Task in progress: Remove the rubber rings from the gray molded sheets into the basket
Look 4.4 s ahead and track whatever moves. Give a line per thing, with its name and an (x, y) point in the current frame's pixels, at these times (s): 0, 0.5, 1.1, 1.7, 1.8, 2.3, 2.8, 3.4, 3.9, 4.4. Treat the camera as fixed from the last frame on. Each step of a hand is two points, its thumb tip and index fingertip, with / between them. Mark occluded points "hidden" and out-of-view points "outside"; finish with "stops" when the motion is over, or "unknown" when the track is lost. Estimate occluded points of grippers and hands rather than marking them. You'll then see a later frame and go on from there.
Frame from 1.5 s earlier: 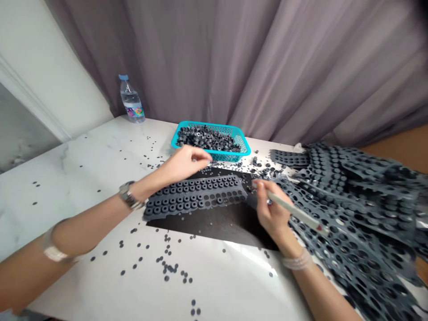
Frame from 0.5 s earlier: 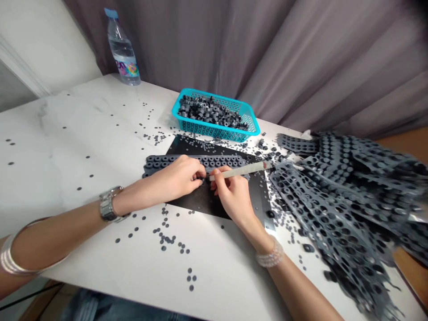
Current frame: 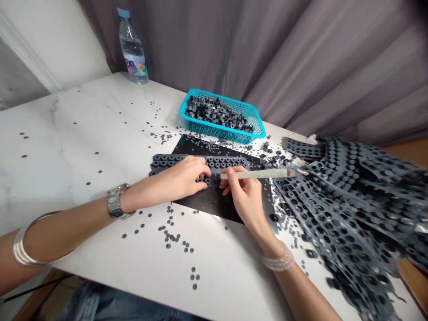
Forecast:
white craft knife: (256, 174) (245, 177) (267, 209) (248, 165) (244, 156) (238, 157) (248, 154) (264, 149) (265, 169) (264, 165)
gray molded rubber sheet: (203, 168) (201, 171) (223, 185) (223, 187) (223, 187) (223, 186) (224, 184) (224, 184) (229, 176) (231, 180)
small black rubber ring: hidden hidden hidden (208, 172) (208, 173) (209, 173) (201, 155) (203, 156) hidden hidden
left hand: (206, 183)/(211, 178) (178, 166)/(177, 159) (211, 143)/(225, 139) (207, 173)/(211, 173) (207, 174)/(211, 174) (207, 174)/(208, 176) (202, 155)/(203, 152) (200, 154)/(204, 157) (220, 160)/(223, 161) (227, 163)/(232, 164)
right hand: (229, 169)/(221, 178) (243, 166)/(249, 169) (253, 194)/(272, 203) (221, 159)/(219, 166) (221, 161)/(219, 170) (219, 162)/(216, 172) (223, 157)/(219, 166) (233, 152)/(230, 159) (241, 173)/(241, 189) (239, 163)/(234, 171)

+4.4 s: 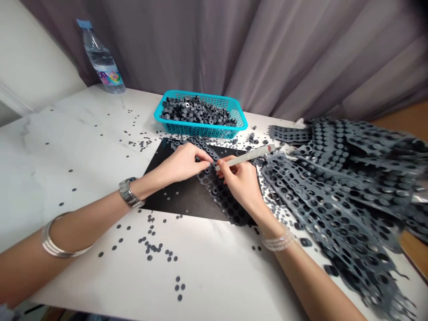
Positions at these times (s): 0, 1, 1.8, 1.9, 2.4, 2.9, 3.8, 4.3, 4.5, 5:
white craft knife: (245, 158) (239, 159) (267, 165) (291, 168) (242, 153) (236, 154) (249, 151) (249, 151) (248, 151) (338, 143)
left hand: (208, 162)/(215, 162) (200, 150)/(198, 151) (206, 151)/(207, 154) (222, 156)/(225, 155) (204, 166)/(207, 163) (203, 168)/(207, 167) (192, 143)/(192, 144) (193, 138)/(195, 138) (199, 131)/(199, 134) (236, 149)/(235, 145)
right hand: (220, 160)/(217, 168) (217, 161)/(214, 170) (233, 156)/(227, 162) (251, 150)/(243, 154) (216, 155)/(215, 166) (215, 157)/(212, 167) (225, 149)/(219, 157) (222, 148)/(218, 159) (223, 147)/(219, 160) (289, 121)/(276, 125)

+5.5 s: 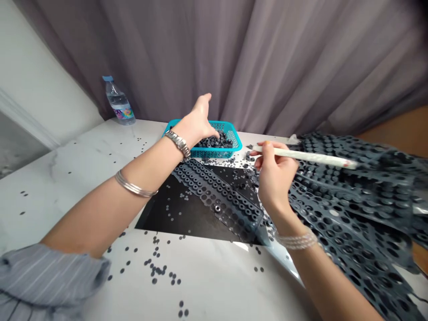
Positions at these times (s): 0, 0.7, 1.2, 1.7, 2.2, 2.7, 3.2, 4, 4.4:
white craft knife: (301, 156) (224, 174) (225, 173) (224, 174) (236, 170) (223, 173) (220, 174) (236, 166) (225, 170)
gray molded rubber sheet: (218, 194) (210, 192) (211, 192) (208, 192) (204, 195) (204, 195) (205, 190) (207, 194) (207, 194)
small black rubber ring: hidden (202, 189) (202, 189) (192, 182) (191, 177) hidden hidden hidden hidden
small black rubber ring: hidden hidden hidden hidden hidden hidden (197, 186) (187, 172) (190, 177)
left hand: (213, 97)/(220, 110) (199, 192)/(200, 194) (199, 192)/(203, 193) (194, 181)/(194, 183) (189, 178)/(189, 177) (189, 179)/(193, 180) (196, 187)/(198, 190) (183, 169)/(187, 170) (196, 173)/(202, 165)
right hand: (268, 140)/(259, 145) (208, 178)/(208, 192) (208, 179)/(208, 191) (207, 180)/(207, 191) (214, 170)/(212, 179) (204, 177)/(204, 186) (202, 178)/(201, 186) (214, 168)/(212, 176) (207, 175)/(205, 180)

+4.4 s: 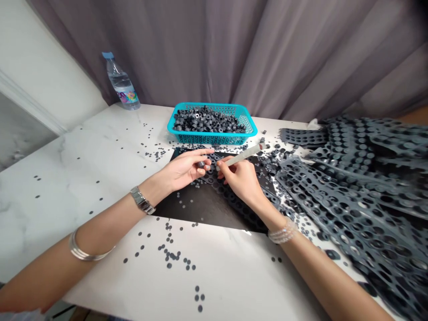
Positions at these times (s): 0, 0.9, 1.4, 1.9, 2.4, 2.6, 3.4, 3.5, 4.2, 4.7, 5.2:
white craft knife: (240, 157) (238, 158) (239, 157) (254, 152) (284, 144) (281, 145) (263, 167) (266, 164) (278, 159) (285, 133) (230, 149)
small black rubber ring: hidden (213, 170) (198, 147) (204, 157) (212, 158) (213, 158) (224, 152) hidden hidden hidden hidden
left hand: (208, 159)/(214, 151) (211, 172)/(215, 173) (202, 149)/(200, 153) (201, 156)/(202, 157) (205, 156)/(208, 159) (207, 155)/(210, 159) (199, 159)/(210, 156) (196, 159)/(207, 155) unknown
right hand: (220, 162)/(217, 168) (220, 162)/(215, 170) (219, 162)/(217, 170) (229, 152)/(226, 161) (254, 135)/(246, 141) (250, 137)/(240, 138) (226, 155)/(221, 156) (230, 151)/(225, 154) (270, 154)/(275, 165) (259, 138)/(254, 153) (214, 152)/(215, 166)

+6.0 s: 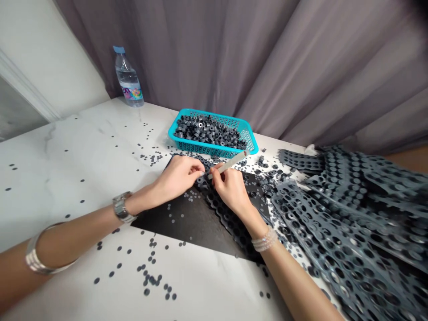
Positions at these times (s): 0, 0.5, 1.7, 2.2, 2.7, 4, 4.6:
white craft knife: (229, 163) (240, 161) (227, 167) (226, 167) (259, 157) (226, 169) (234, 165)
small black rubber ring: hidden hidden (200, 181) (192, 157) (194, 159) hidden hidden
left hand: (203, 174)/(205, 176) (197, 164)/(196, 162) (198, 183)/(199, 182) (193, 160)/(195, 163) (191, 160)/(193, 157) (197, 168)/(200, 173) (192, 152)/(192, 151)
right hand: (213, 167)/(211, 177) (220, 159)/(216, 168) (209, 168)/(207, 180) (208, 170)/(206, 180) (234, 149)/(228, 160) (210, 166)/(205, 175) (216, 159)/(210, 170)

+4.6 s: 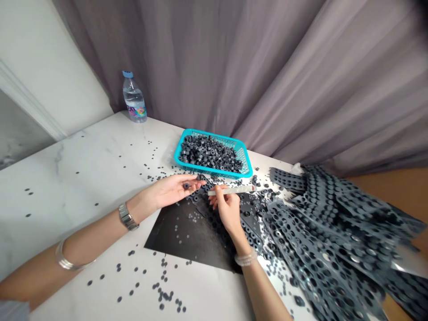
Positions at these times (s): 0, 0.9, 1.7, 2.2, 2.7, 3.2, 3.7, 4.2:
white craft knife: (232, 190) (222, 193) (228, 191) (223, 188) (220, 189) (234, 187) (247, 182) (260, 182)
left hand: (196, 177)/(196, 177) (196, 199)/(199, 198) (193, 176)/(193, 175) (198, 184)/(200, 185) (198, 190)/(198, 196) (195, 174)/(194, 174) (211, 160)/(215, 158) (223, 142)/(226, 144)
right hand: (217, 185)/(211, 193) (206, 191)/(203, 199) (214, 187)/(208, 195) (208, 185)/(204, 191) (206, 187)/(202, 191) (220, 180)/(214, 186) (233, 174)/(226, 179) (244, 172)/(235, 177)

